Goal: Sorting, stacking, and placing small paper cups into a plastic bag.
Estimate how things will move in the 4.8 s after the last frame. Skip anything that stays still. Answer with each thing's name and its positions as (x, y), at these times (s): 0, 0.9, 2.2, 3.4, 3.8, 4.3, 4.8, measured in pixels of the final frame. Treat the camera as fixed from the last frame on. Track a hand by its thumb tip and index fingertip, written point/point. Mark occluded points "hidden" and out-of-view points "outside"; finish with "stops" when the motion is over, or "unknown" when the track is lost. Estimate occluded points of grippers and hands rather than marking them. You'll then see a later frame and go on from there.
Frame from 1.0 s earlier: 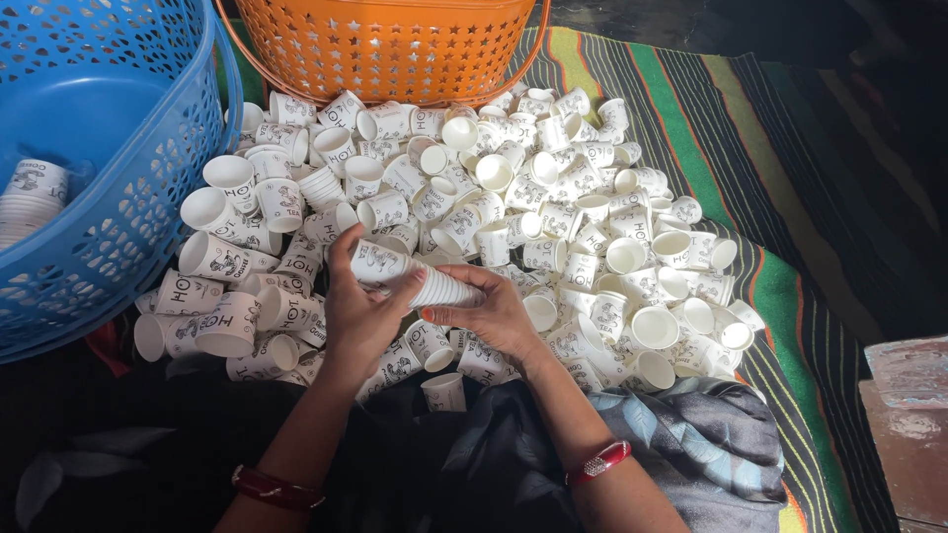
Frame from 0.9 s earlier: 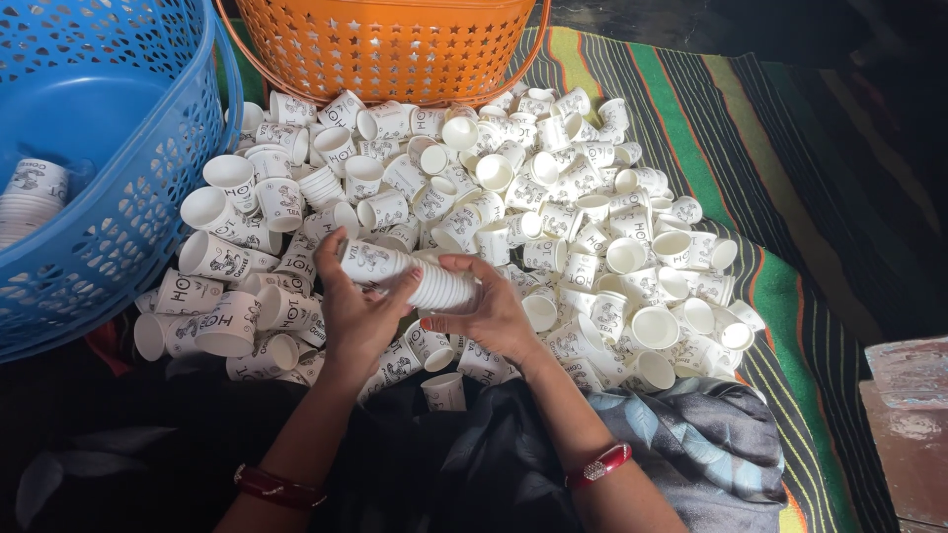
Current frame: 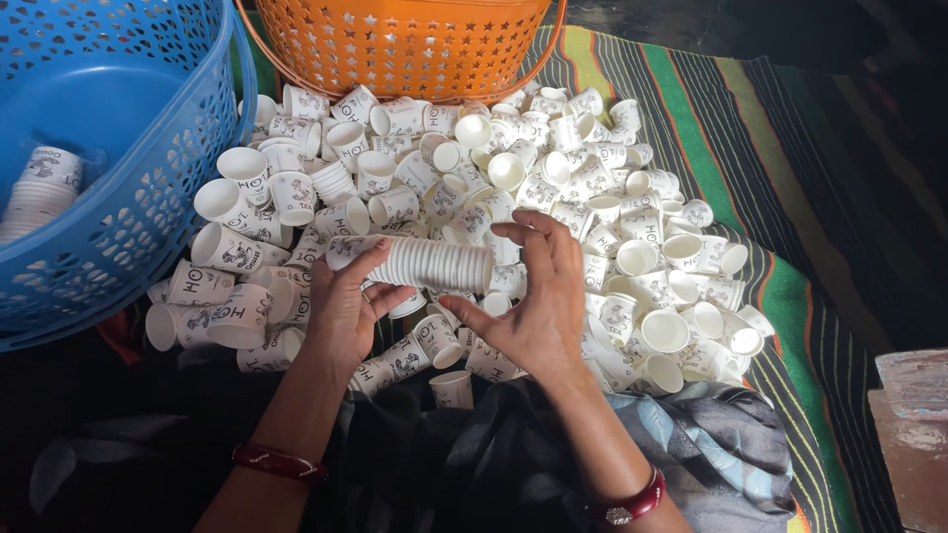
stack of white printed paper cups: (410, 262) (457, 311) (462, 308) (455, 322) (473, 305) (449, 343) (448, 364)
clear plastic bag: hidden hidden hidden (388, 305) (343, 235) (305, 250) (282, 239)
left hand: (385, 248)/(367, 240) (20, 117)/(127, 162) unknown
right hand: (448, 304)/(497, 227) (440, 321)/(436, 235) (442, 317)/(443, 230) (440, 333)/(431, 242) (469, 311)/(464, 219) (447, 359)/(418, 259) (449, 386)/(398, 292)

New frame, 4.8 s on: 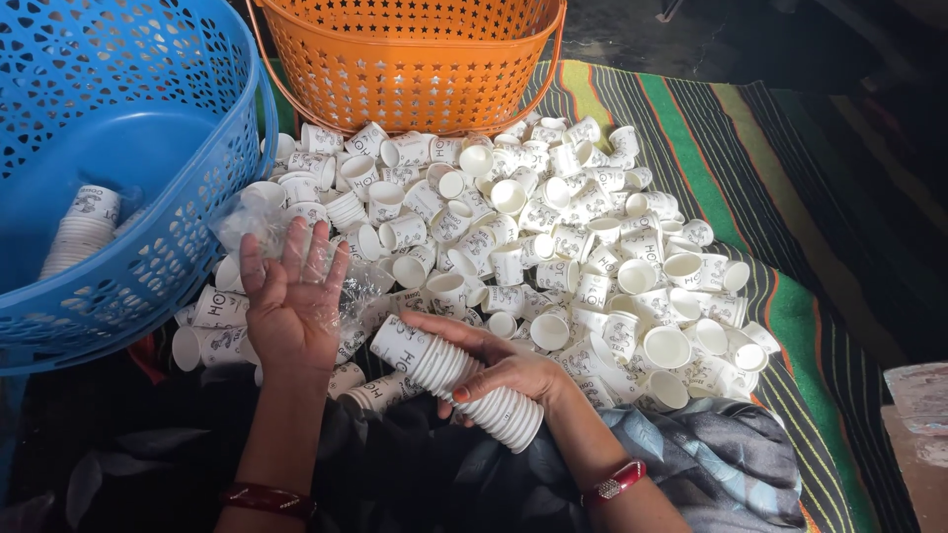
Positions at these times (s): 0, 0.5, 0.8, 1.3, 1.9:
stack of white printed paper cups: (458, 382) (471, 373) (462, 368) (457, 364) (460, 359)
clear plastic bag: (304, 266) (309, 250) (304, 236) (328, 213) (352, 206)
left hand: (269, 261)/(251, 234) (308, 257)/(273, 223) (322, 255)/(282, 219) (396, 278)/(353, 235) (409, 282)/(416, 271)
right hand: (459, 403)/(410, 314) (475, 392)/(426, 305) (464, 389)/(421, 303) (452, 377)/(427, 312) (447, 366)/(438, 313)

